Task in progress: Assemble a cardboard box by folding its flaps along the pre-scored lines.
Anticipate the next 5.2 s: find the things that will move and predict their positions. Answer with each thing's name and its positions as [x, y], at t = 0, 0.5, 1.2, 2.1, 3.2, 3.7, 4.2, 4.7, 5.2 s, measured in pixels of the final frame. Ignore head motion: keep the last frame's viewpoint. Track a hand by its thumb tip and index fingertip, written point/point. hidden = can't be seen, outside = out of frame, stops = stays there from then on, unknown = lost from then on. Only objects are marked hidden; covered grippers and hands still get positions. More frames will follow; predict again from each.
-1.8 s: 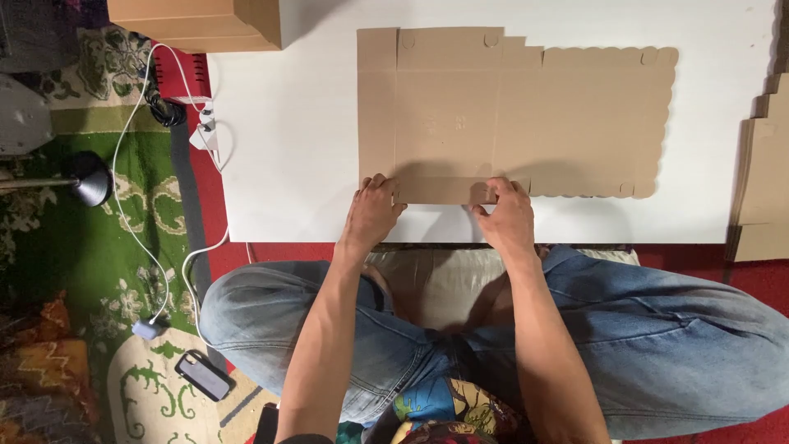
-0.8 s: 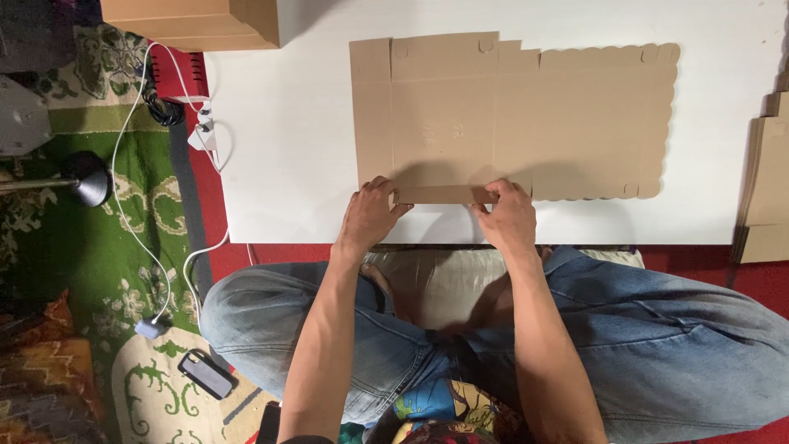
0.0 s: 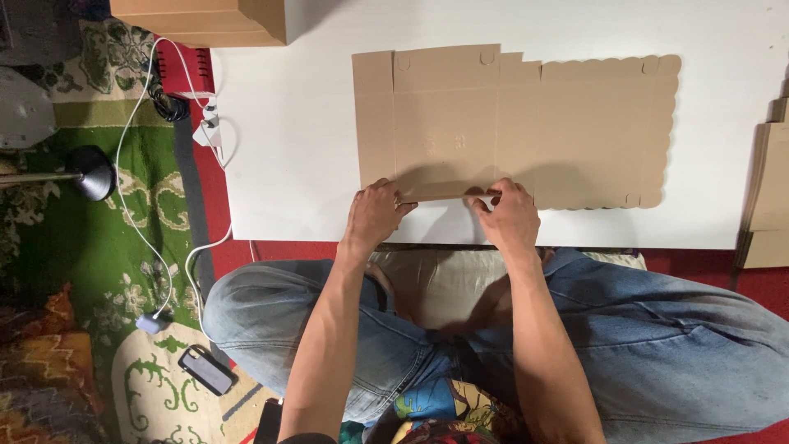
left hand: [411, 207]/[401, 203] [412, 200]/[398, 194] [414, 192]/[394, 185] [414, 191]/[399, 177] [413, 189]/[390, 154] [413, 189]/[393, 162] [422, 190]/[416, 180] [433, 194]/[415, 178] [430, 193]/[420, 177]
right hand: [474, 202]/[491, 195] [471, 194]/[491, 190] [470, 188]/[491, 194] [468, 187]/[490, 191] [468, 187]/[498, 172] [469, 187]/[498, 173] [459, 184]/[468, 182] [441, 190]/[464, 179] [439, 190]/[459, 174]

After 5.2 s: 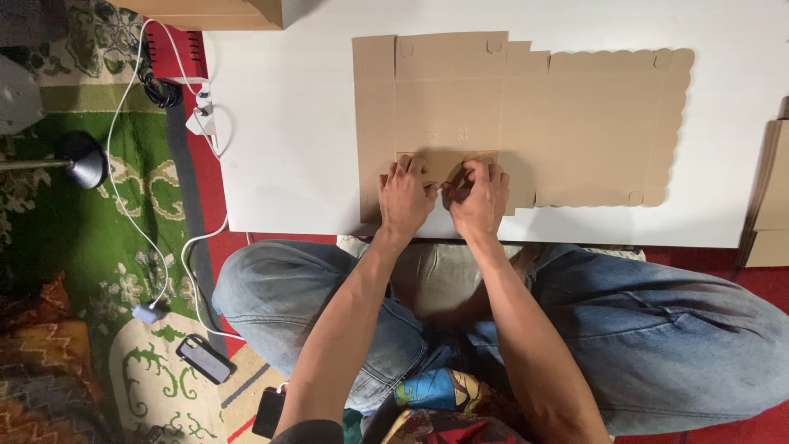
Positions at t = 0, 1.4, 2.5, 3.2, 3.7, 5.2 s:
flat brown cardboard box blank: [519, 125] [516, 131] [527, 145] [530, 159] [526, 159] [523, 168]
left hand: [435, 188]/[425, 171] [403, 194]/[405, 175] [401, 212]/[412, 191] [408, 221]/[416, 199] [418, 223]/[414, 202] [436, 228]/[409, 205]
right hand: [444, 185]/[466, 169] [494, 192]/[496, 179] [507, 209]/[507, 198] [507, 220]/[507, 206] [494, 220]/[495, 209] [465, 223]/[465, 217]

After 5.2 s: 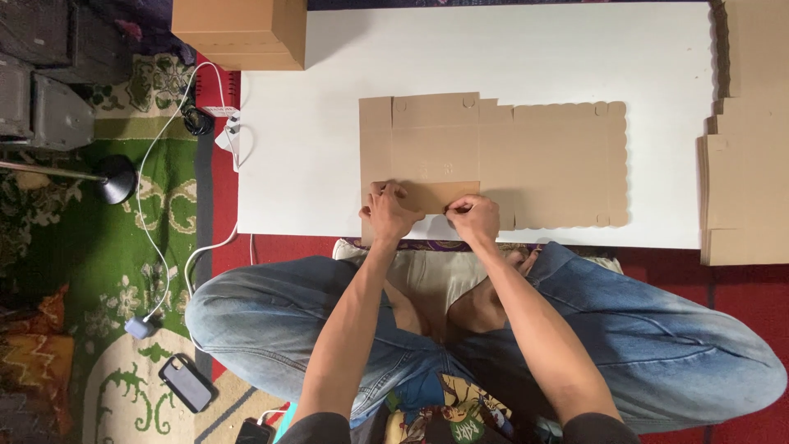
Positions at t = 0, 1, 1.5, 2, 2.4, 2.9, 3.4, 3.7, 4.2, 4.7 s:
left hand: [425, 217]/[403, 198] [400, 215]/[402, 199] [396, 215]/[401, 197] [397, 215]/[400, 197] [403, 216]/[401, 198] [416, 214]/[401, 199] [424, 210]/[403, 197] [432, 210]/[405, 195] [428, 212]/[403, 197] [412, 210]/[391, 200]
right hand: [449, 213]/[450, 208] [483, 215]/[481, 206] [484, 214]/[483, 206] [482, 213]/[481, 205] [470, 212]/[469, 204] [450, 209]/[451, 202] [439, 206]/[448, 203] [435, 206]/[448, 204] [444, 207]/[453, 205] [461, 206]/[469, 201]

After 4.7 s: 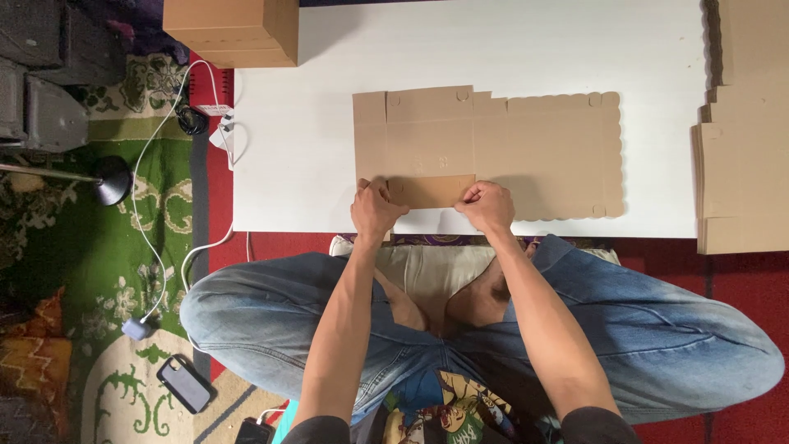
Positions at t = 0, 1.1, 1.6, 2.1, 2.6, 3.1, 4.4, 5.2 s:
left hand: [408, 212]/[387, 202] [387, 212]/[378, 198] [394, 212]/[379, 198] [401, 210]/[380, 197] [405, 206]/[384, 195] [409, 205]/[387, 191] [432, 204]/[388, 174] [397, 206]/[379, 173]
right hand: [456, 207]/[464, 202] [477, 206]/[474, 195] [472, 204]/[473, 194] [465, 205]/[471, 194] [463, 203]/[471, 194] [451, 202]/[461, 192] [438, 201]/[457, 193] [468, 202]/[473, 196]

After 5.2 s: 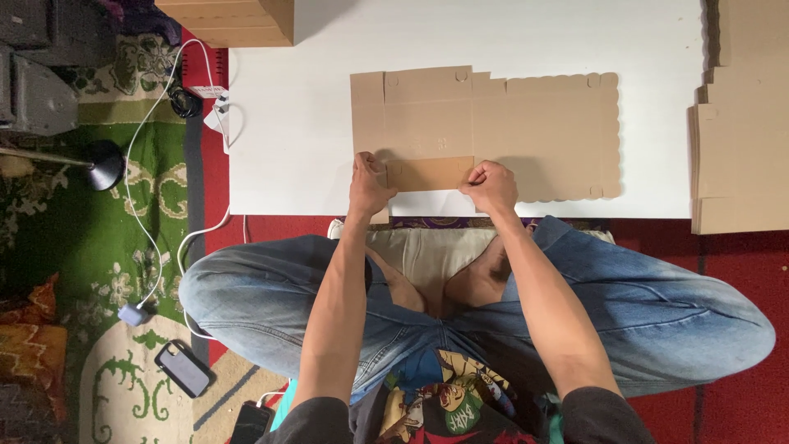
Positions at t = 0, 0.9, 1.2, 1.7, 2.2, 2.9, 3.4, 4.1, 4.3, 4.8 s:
left hand: [393, 194]/[374, 161] [386, 195]/[374, 164] [384, 194]/[375, 164] [382, 194]/[376, 167] [382, 193]/[378, 170] [383, 194]/[376, 172] [388, 195]/[376, 172] [434, 193]/[395, 165] [443, 192]/[399, 163] [428, 192]/[382, 164]
right hand: [464, 190]/[469, 184] [469, 190]/[471, 183] [449, 190]/[453, 185] [427, 190]/[429, 185] [413, 191]/[415, 185] [424, 192]/[425, 188] [445, 190]/[448, 186] [446, 190]/[448, 185] [446, 190]/[447, 186] [454, 188]/[456, 183]

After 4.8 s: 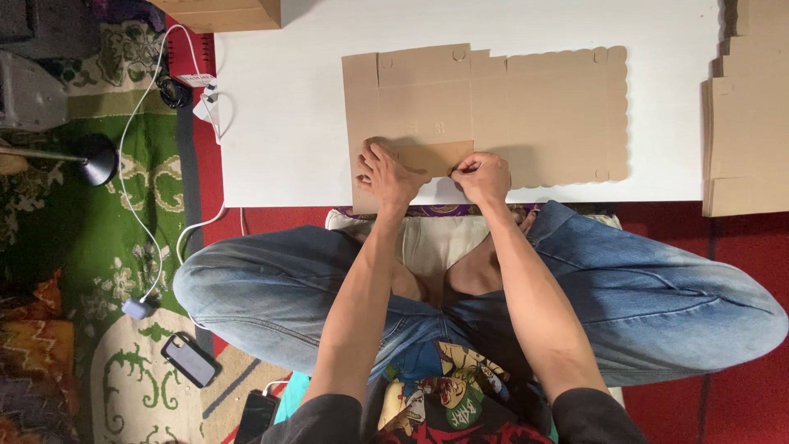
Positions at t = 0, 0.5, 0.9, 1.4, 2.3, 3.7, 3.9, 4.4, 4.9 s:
left hand: [429, 180]/[381, 153] [396, 179]/[354, 158] [388, 179]/[349, 156] [386, 180]/[347, 158] [396, 179]/[356, 159] [426, 168]/[382, 147] [427, 168]/[379, 146] stops
right hand: [456, 176]/[458, 170] [472, 171]/[474, 167] [477, 169]/[479, 164] [476, 168]/[479, 162] [465, 168]/[469, 162] [434, 166]/[443, 163] [433, 168]/[457, 144] [432, 169]/[472, 130] [433, 169]/[471, 129]

